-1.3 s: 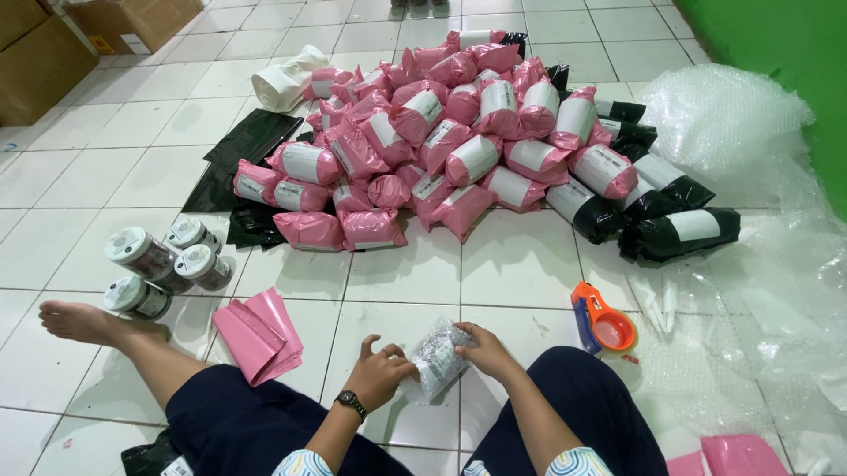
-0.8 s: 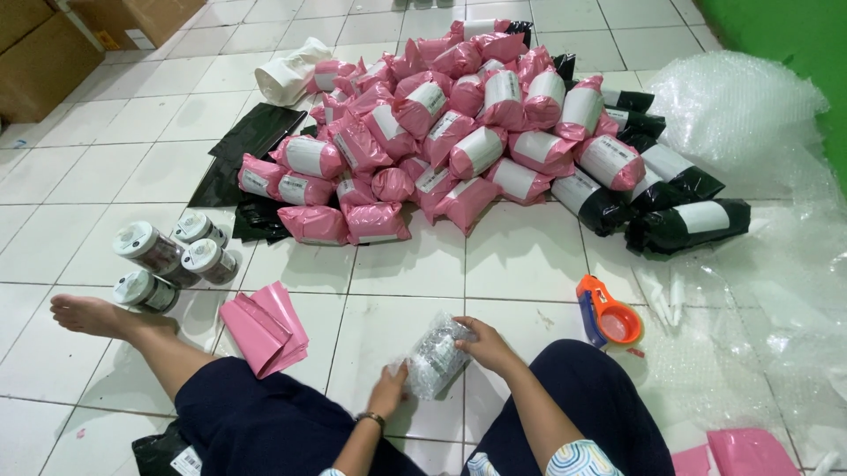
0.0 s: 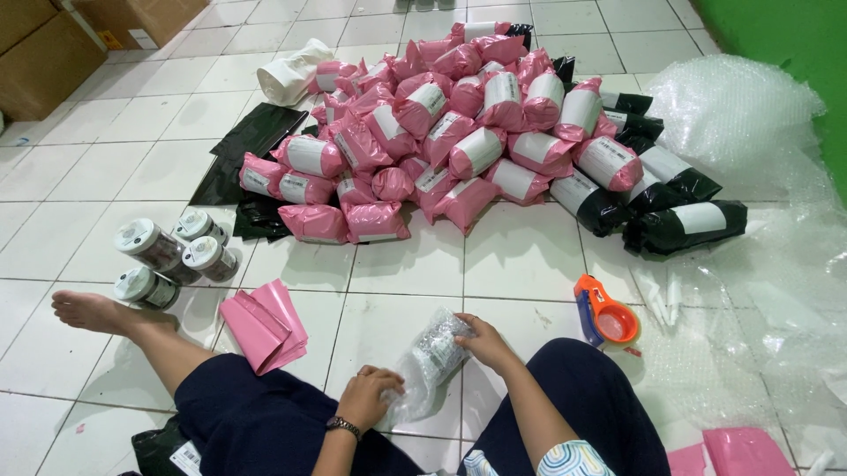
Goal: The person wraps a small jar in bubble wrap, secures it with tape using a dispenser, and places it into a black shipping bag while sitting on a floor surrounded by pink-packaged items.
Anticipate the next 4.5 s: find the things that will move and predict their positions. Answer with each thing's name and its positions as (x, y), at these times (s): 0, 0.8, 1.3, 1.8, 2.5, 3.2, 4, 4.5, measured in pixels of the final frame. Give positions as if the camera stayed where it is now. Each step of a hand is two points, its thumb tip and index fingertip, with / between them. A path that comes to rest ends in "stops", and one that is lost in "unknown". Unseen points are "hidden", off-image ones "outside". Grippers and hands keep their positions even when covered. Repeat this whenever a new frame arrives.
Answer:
left hand: (382, 400)/(405, 396) (415, 409)/(429, 387) (404, 386)/(427, 387) (421, 382)/(424, 368) (418, 375)/(374, 365) (406, 371)/(409, 363) (429, 361)/(420, 352) (447, 346)/(431, 336)

